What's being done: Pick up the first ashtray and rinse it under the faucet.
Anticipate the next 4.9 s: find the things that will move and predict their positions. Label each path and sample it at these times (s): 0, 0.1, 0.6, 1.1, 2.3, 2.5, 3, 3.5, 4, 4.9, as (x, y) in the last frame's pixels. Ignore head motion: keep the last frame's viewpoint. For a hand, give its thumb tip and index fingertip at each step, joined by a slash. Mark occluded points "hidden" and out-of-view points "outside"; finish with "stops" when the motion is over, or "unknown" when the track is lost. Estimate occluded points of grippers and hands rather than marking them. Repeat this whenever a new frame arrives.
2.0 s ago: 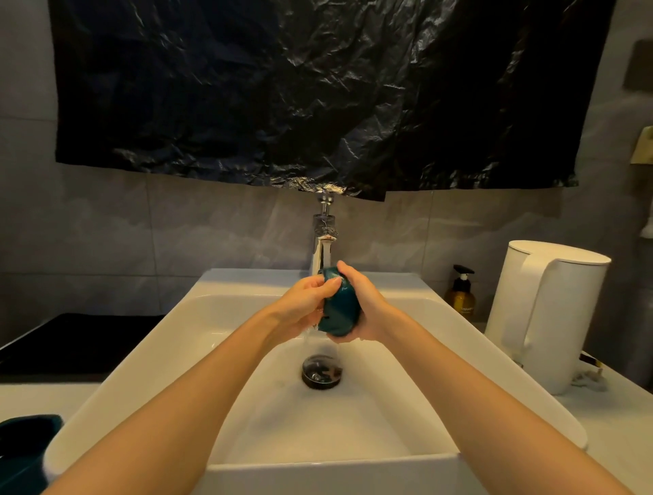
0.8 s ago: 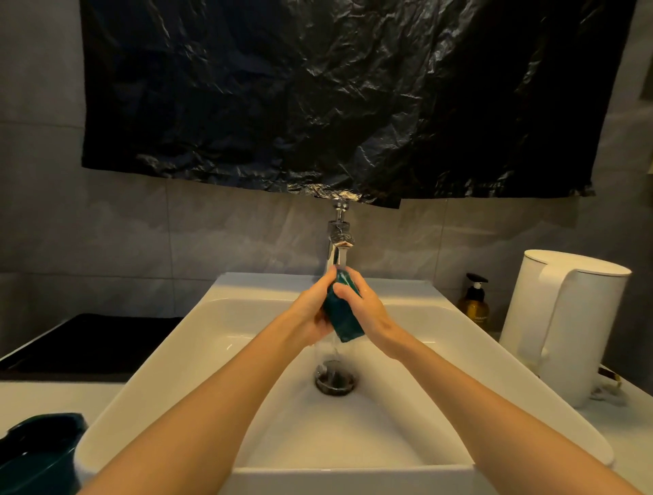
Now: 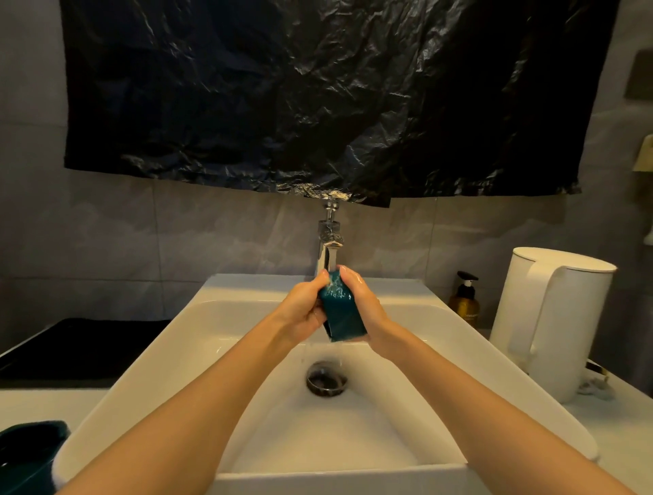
left hand: (331, 272)/(345, 277) (340, 277)/(351, 284) (333, 271)/(339, 278) (332, 270)/(338, 278) (346, 281)/(352, 281) (349, 290)/(357, 288) (331, 269)/(335, 280) (332, 269)/(336, 280) (333, 274)/(340, 274) (346, 284)/(353, 282)
right hand: (338, 267)/(327, 282) (338, 269)/(327, 297) (340, 267)/(339, 257) (332, 276)/(335, 260) (345, 265)/(332, 290) (337, 270)/(332, 283) (322, 277)/(321, 279) (321, 280)/(321, 271) (339, 266)/(329, 276) (334, 274)/(326, 276)

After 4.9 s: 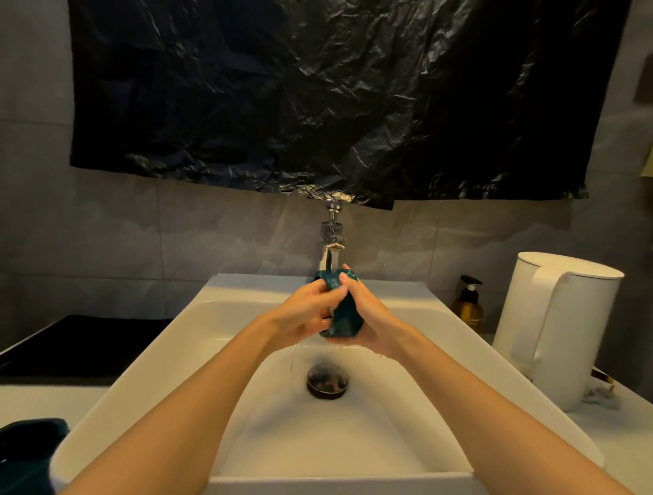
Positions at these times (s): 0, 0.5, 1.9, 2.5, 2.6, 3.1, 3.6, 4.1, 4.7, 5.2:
teal faceted ceramic ashtray: (341, 306) (334, 305) (340, 309) (341, 302) (345, 304) (339, 300) (322, 306) (323, 309) (317, 311) (319, 313)
left hand: (348, 286)/(355, 285) (332, 273)/(339, 281) (344, 283)/(352, 290) (341, 276)/(349, 279) (353, 290)/(358, 289) (328, 268)/(342, 272) (311, 262)/(319, 282) (317, 267)/(324, 284) (317, 264)/(320, 287) (319, 270)/(320, 289)
right hand: (335, 276)/(328, 278) (329, 278)/(327, 267) (334, 277)/(329, 274) (338, 267)/(325, 280) (339, 270)/(324, 292) (332, 270)/(334, 259) (313, 283)/(324, 264) (325, 271)/(324, 268) (317, 272)/(321, 287) (327, 272)/(318, 293)

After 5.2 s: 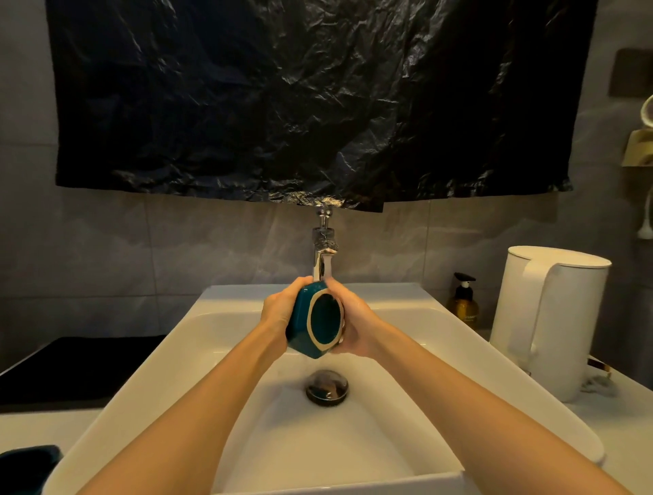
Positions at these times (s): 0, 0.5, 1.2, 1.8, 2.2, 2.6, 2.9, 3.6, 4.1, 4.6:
teal faceted ceramic ashtray: (315, 319) (306, 308) (301, 305) (302, 299) (300, 300) (302, 304) (308, 309) (315, 315) (305, 313) (299, 313)
left hand: (313, 276)/(314, 295) (300, 277)/(311, 293) (301, 280)/(311, 292) (277, 261)/(301, 282) (282, 262)/(297, 284) (286, 268)/(294, 290) (298, 266)/(308, 293) (311, 269)/(317, 292) (303, 271)/(305, 292) (300, 270)/(300, 293)
right hand: (321, 278)/(313, 300) (325, 287)/(312, 291) (323, 286)/(305, 288) (325, 288)/(308, 289) (307, 300)/(302, 294) (318, 301)/(315, 290) (297, 316)/(309, 300) (305, 291)/(311, 294) (319, 305)/(309, 306) (329, 293)/(325, 309)

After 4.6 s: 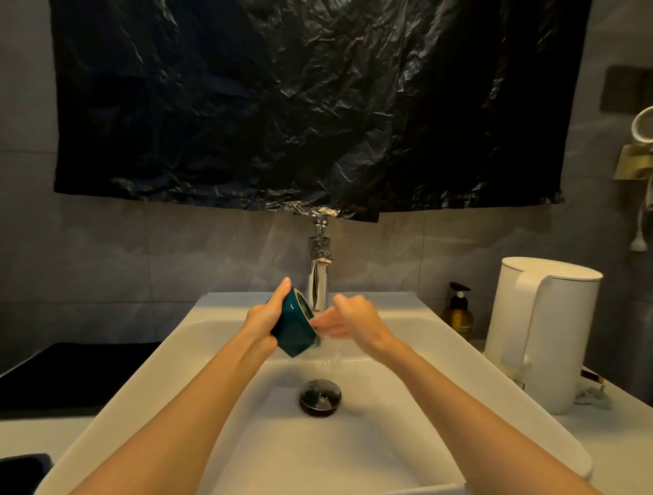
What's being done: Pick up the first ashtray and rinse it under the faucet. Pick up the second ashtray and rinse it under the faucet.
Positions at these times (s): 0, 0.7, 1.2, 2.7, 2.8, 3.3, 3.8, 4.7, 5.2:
teal faceted ceramic ashtray: (294, 322) (310, 328) (325, 326) (341, 341) (342, 336) (284, 310) outside hidden hidden
left hand: (295, 280)/(295, 302) (323, 285)/(321, 308) (324, 285)/(335, 308) (321, 344)/(329, 318) (327, 314)/(333, 325) (273, 280)/(271, 296) outside outside outside
right hand: (323, 303)/(319, 318) (326, 233)/(312, 218) (336, 290)/(325, 307) (330, 363)/(340, 326) (334, 361)/(341, 322) (295, 354)/(300, 302) outside outside outside

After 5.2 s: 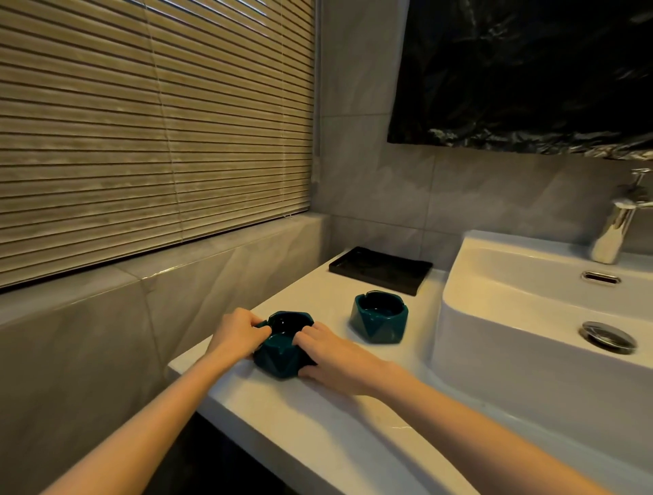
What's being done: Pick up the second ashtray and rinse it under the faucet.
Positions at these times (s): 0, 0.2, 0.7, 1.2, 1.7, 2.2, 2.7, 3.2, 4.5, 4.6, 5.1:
teal faceted ceramic ashtray: (285, 344) (297, 338) (297, 338) (297, 338) (297, 338) hidden hidden hidden hidden hidden hidden
teal faceted ceramic ashtray: (380, 316) (380, 316) (375, 316) (369, 292) (465, 245) (618, 274) outside outside (623, 271) (627, 271) (628, 278)
chrome faucet handle: (640, 175) (640, 175) (640, 175) (640, 175) (640, 175) (640, 175) (640, 175) (640, 175) (645, 167) (645, 165) (647, 162)
left hand: (261, 332)/(260, 345) (268, 323)/(271, 310) (337, 302)/(342, 289) (369, 275)/(364, 291) (449, 232)/(446, 243) (605, 273)/(611, 252) (651, 303)/outside outside/(648, 247) (596, 254)/(595, 250) (599, 255)/(599, 250) (602, 260)/(605, 259)
right hand: (299, 366)/(297, 348) (312, 344)/(297, 328) (383, 329)/(380, 317) (371, 307)/(366, 289) (504, 218)/(496, 222) (644, 278)/(613, 268) outside outside (646, 165)/(637, 162) (648, 160)/(638, 162) (649, 166)/(642, 151)

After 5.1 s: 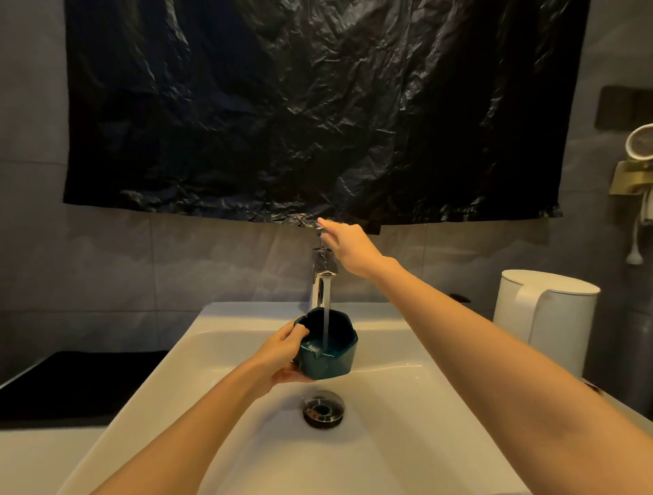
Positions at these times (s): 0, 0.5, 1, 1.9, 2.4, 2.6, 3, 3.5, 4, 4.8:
teal faceted ceramic ashtray: (325, 344) (319, 350) (321, 345) (318, 350) (317, 348) (318, 349) (313, 349) (319, 346) (309, 339) (311, 334)
left hand: (305, 329)/(312, 324) (303, 332)/(308, 321) (304, 329)/(312, 319) (305, 333)/(309, 313) (304, 329)/(309, 315) (304, 331)/(310, 317) (303, 331)/(309, 314) (304, 331)/(311, 314) (299, 325)/(298, 298) (298, 323)/(298, 296)
right hand: (322, 235)/(319, 221) (313, 386)/(302, 354) (313, 375)/(310, 339) (318, 383)/(300, 362) (315, 378)/(303, 342) (316, 377)/(302, 338) (316, 376)/(307, 346) (315, 373)/(302, 335) (322, 349)/(336, 320) (326, 339)/(324, 326)

